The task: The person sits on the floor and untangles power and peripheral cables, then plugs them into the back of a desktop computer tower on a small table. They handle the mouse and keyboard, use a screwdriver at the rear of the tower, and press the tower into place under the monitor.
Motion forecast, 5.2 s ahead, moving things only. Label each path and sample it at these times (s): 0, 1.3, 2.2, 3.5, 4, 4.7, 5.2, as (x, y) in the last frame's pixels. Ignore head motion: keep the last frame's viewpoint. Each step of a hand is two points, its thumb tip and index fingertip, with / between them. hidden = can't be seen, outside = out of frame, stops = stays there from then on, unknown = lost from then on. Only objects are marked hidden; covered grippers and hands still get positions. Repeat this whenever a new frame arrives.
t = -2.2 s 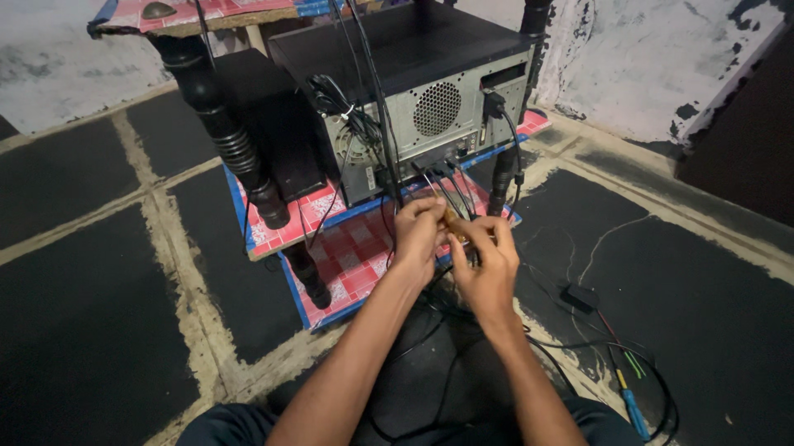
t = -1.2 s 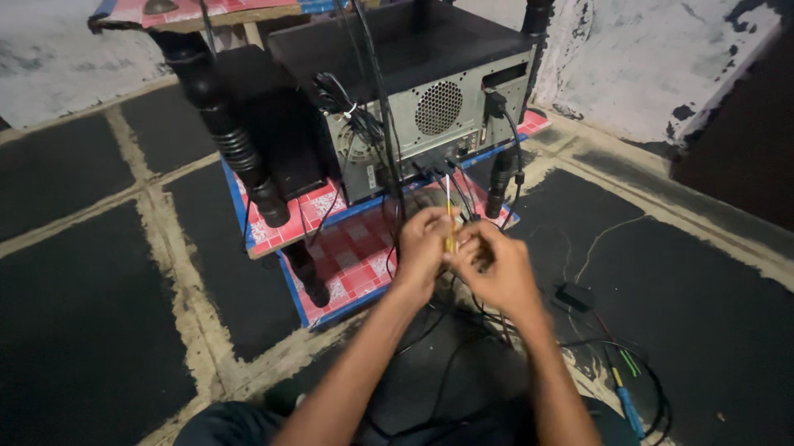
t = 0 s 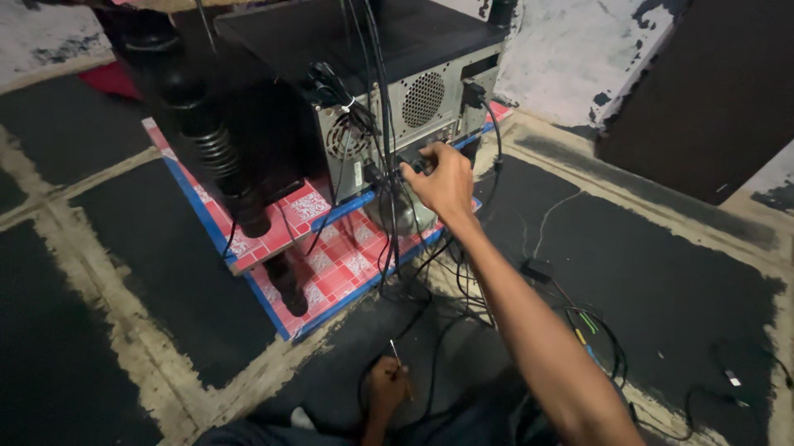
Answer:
left hand: (412, 354)/(404, 356) (434, 100)/(434, 47) (390, 113)/(391, 56) stops
right hand: (404, 166)/(426, 153) (396, 159)/(411, 147) (398, 162)/(417, 156) (399, 166)/(417, 158) (423, 153)/(421, 170) (416, 156)/(419, 163) (423, 156)/(422, 159)

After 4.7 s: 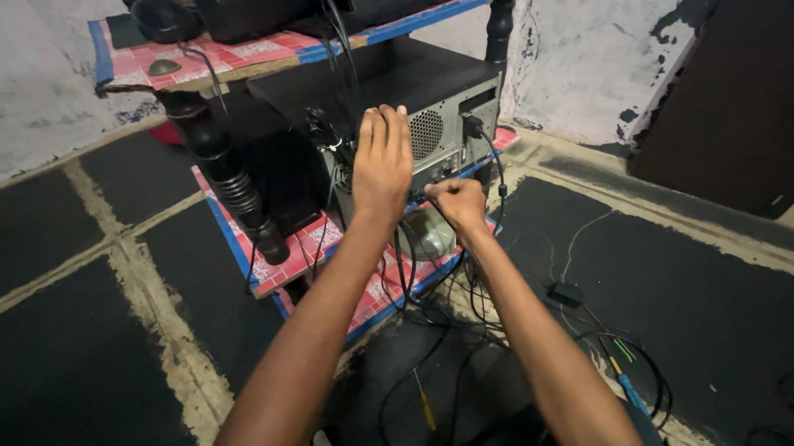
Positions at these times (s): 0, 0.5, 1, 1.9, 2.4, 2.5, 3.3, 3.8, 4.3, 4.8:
right hand: (430, 186)/(434, 192) (436, 186)/(436, 188) (440, 181)/(441, 196) (438, 183)/(439, 197) (426, 207)/(416, 218) (426, 207)/(415, 218) (417, 199)/(418, 198) (418, 192)/(416, 211) (420, 194)/(416, 201) (412, 208)/(420, 206)

